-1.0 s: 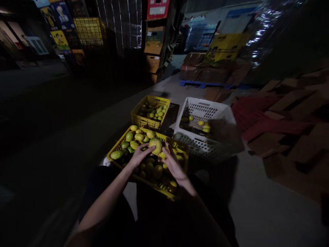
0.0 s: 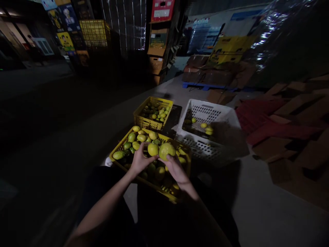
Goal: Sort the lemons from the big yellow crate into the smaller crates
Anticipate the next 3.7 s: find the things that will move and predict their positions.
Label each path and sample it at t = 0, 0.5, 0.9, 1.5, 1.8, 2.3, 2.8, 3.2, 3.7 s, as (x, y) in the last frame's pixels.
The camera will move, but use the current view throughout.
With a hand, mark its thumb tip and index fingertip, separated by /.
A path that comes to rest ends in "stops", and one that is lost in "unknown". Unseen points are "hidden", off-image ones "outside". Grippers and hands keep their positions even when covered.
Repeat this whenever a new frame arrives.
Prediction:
left hand: (157, 156)/(151, 145) (158, 157)/(152, 144) (157, 156)/(153, 143) (149, 144)/(149, 141) (155, 147)/(153, 145) (149, 142)/(151, 142) (154, 146)/(155, 147) (148, 140)/(151, 145) (152, 143)/(152, 145)
right hand: (165, 153)/(164, 146) (161, 153)/(170, 144) (164, 156)/(171, 145) (173, 148)/(173, 146) (171, 148)/(170, 146) (173, 150)/(173, 146) (171, 149)/(168, 147) (170, 151)/(169, 149) (170, 149)/(166, 148)

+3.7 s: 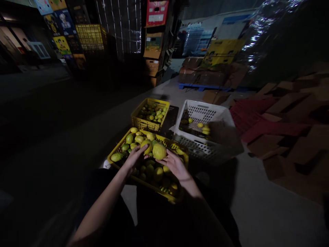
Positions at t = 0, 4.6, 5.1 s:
left hand: (149, 144)/(149, 146) (133, 168)/(132, 166) (143, 169)/(141, 167)
right hand: (166, 149)/(163, 148) (167, 176)/(163, 166) (163, 158)/(168, 151)

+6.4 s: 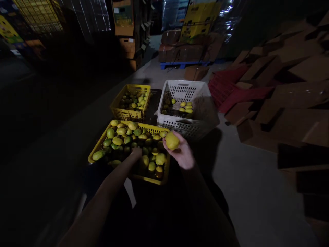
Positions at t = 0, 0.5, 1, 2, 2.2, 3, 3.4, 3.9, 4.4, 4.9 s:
large smooth yellow lemon: (172, 141) (173, 141) (159, 141) (140, 147) (141, 146) (139, 138) (138, 140) (139, 145) (140, 143) (142, 140)
small oval yellow-green lemon: hidden hidden (132, 144) (119, 149) (120, 147) (121, 144) (120, 143) (120, 144) (121, 142) (121, 140)
left hand: (143, 156)/(142, 152) (136, 165)/(140, 155) (132, 141)/(133, 142) (124, 138)/(128, 143) (124, 137)/(128, 140) (119, 135)/(125, 135) (120, 135)/(125, 135) (123, 132)/(124, 137) (119, 133)/(125, 134) (119, 131)/(124, 131)
right hand: (171, 132)/(172, 132) (173, 134)/(175, 132) (157, 131)/(158, 133) (139, 137)/(137, 137) (139, 135)/(138, 136) (139, 133)/(140, 133) (138, 135)/(139, 133) (138, 135)/(134, 142) (140, 131)/(135, 137) (144, 127)/(139, 134)

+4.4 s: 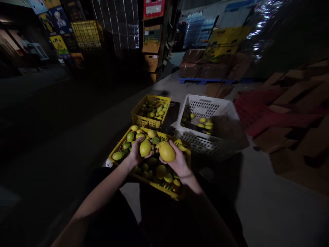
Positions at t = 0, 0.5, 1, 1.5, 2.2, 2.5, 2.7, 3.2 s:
large smooth yellow lemon: (167, 151) (168, 149) (168, 150) (164, 152) (169, 154) (171, 159) (171, 160) (170, 162)
small oval yellow-green lemon: (145, 148) (146, 145) (148, 146) (146, 144) (147, 149) (151, 154) stops
left hand: (144, 138)/(150, 140) (145, 136)/(150, 137) (146, 138)/(148, 139) (143, 138)/(148, 139) (148, 140)/(153, 141) (155, 145)/(157, 148) (156, 149)/(157, 154) (154, 144)/(156, 147)
right hand: (167, 140)/(161, 144) (172, 137)/(165, 142) (171, 140)/(170, 142) (167, 144)/(166, 144) (171, 141)/(168, 144) (172, 146)/(169, 151) (171, 147)/(168, 152) (172, 144)/(168, 154)

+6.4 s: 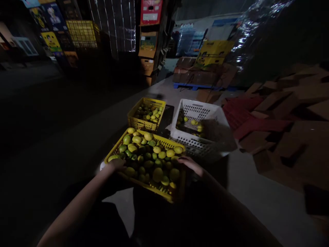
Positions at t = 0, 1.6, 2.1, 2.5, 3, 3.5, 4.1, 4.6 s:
plump yellow lemon: (178, 150) (189, 153) (182, 146) (177, 148) (169, 158) (176, 156) (172, 149) (174, 147)
oval yellow lemon: (132, 148) hidden hidden (153, 147) (159, 156) (165, 151) (158, 149) (161, 148)
left hand: (125, 168)/(125, 167) (141, 150)/(138, 147) (137, 154)/(133, 149) (154, 149)/(151, 143) (158, 153)/(157, 153) (165, 152)/(163, 147) (159, 146)/(159, 148) (163, 151)/(162, 146)
right hand: (178, 160)/(180, 155) (193, 141)/(185, 141) (185, 138)/(182, 138) (180, 137)/(175, 141) (167, 148)/(167, 150) (178, 146)/(177, 148) (177, 150)/(175, 145) (175, 149)/(180, 143)

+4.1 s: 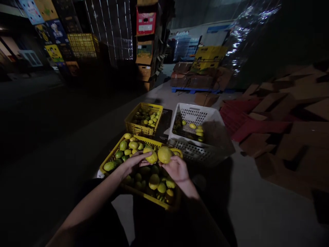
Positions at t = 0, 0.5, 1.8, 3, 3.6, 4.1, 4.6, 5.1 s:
oval yellow lemon: (151, 155) (153, 154) (150, 150) (143, 154) (147, 153) (146, 152) (146, 151) (147, 148)
left hand: (152, 152)/(152, 153) (156, 156)/(156, 151) (146, 147)/(152, 148) (140, 147)/(148, 150) (144, 149)/(152, 151) (143, 148)/(151, 149) (144, 145)/(150, 150) (154, 154)/(145, 141)
right hand: (168, 155)/(167, 150) (168, 154)/(173, 149) (169, 148)/(163, 154) (169, 153)/(166, 153) (165, 152)/(161, 153) (163, 153)/(158, 155) (166, 154)/(159, 156) (159, 155)/(171, 148)

